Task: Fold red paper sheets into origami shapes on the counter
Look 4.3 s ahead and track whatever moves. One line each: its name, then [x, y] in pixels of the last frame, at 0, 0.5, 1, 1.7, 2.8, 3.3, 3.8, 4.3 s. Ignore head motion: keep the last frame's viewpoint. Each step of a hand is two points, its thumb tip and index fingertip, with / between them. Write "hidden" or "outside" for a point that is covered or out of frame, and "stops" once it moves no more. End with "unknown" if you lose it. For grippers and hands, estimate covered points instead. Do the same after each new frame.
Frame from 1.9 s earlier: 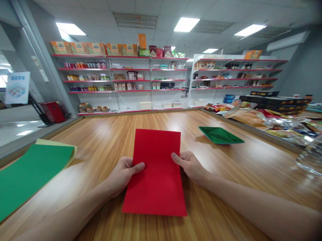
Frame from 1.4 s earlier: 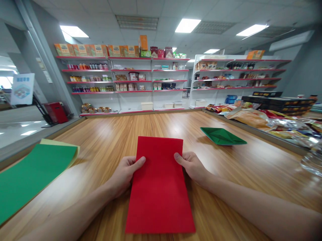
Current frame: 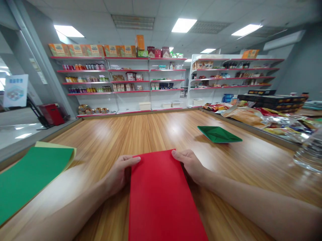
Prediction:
red paper sheet: [160, 191] [164, 223] [150, 212] [135, 198] [151, 182] [150, 184] stops
left hand: [142, 159]/[145, 165] [167, 183]/[154, 199] [150, 162]/[142, 175] [126, 150]/[120, 159] [158, 188]/[160, 166] [142, 163]/[142, 149] unknown
right hand: [173, 152]/[174, 168] [156, 199]/[176, 199] [158, 184]/[172, 195] [164, 180]/[177, 198] [162, 185]/[157, 164] [161, 189]/[155, 167] [168, 171]/[163, 161] [169, 164]/[163, 155]

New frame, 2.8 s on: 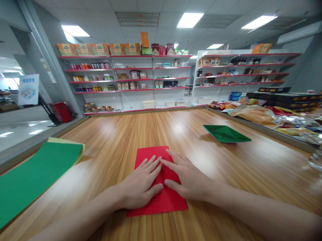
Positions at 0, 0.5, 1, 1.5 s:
left hand: [163, 186]/[165, 164] [147, 160]/[147, 147] unknown
right hand: [167, 183]/[162, 162] [166, 186]/[160, 164] [173, 169]/[168, 160] [174, 162]/[168, 153]

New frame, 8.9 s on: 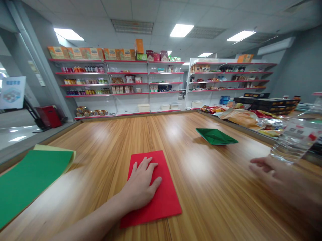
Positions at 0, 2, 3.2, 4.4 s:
red paper sheet: [151, 185] [150, 157] [147, 169] [144, 182]
left hand: [160, 178]/[159, 166] [140, 155]/[142, 154] [160, 190]/[164, 178] [162, 222]/[165, 176]
right hand: [240, 166]/[238, 165] [165, 163]/[167, 177] [165, 187]/[165, 191] [167, 180]/[172, 185]

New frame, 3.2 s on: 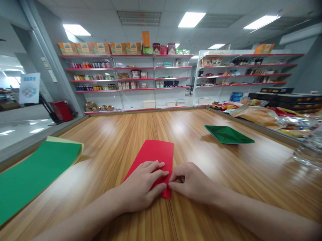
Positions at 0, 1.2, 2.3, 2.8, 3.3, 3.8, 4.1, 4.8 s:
red paper sheet: [152, 166] [150, 179] [151, 178] [148, 188] [146, 188] [146, 190] stops
left hand: [166, 188]/[170, 176] [168, 222]/[172, 174] [168, 221]/[172, 172] [168, 195]/[171, 171] [163, 184]/[167, 166] unknown
right hand: [172, 185]/[171, 189] [174, 178]/[178, 184] [173, 149]/[176, 154] [174, 154]/[172, 156] [169, 162]/[172, 167] [171, 171]/[171, 173] [172, 174]/[171, 177] [174, 188]/[171, 191]

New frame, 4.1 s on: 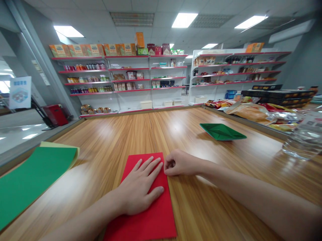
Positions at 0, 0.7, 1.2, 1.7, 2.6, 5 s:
red paper sheet: [143, 190] [143, 191] [143, 192] [142, 193] [144, 195] [141, 184]
right hand: [169, 172]/[168, 175] [171, 186]/[168, 189] [173, 197]/[168, 200] outside [172, 169]/[172, 170] [162, 195]/[153, 206]

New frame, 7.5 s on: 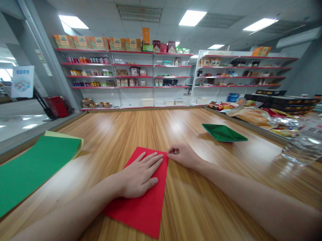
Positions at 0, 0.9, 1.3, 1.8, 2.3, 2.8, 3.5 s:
right hand: [169, 155]/[167, 156] [170, 161]/[168, 164] [170, 171]/[169, 175] [166, 197]/[164, 205] [164, 227]/[161, 234] [163, 201]/[161, 204] [167, 156]/[168, 159]

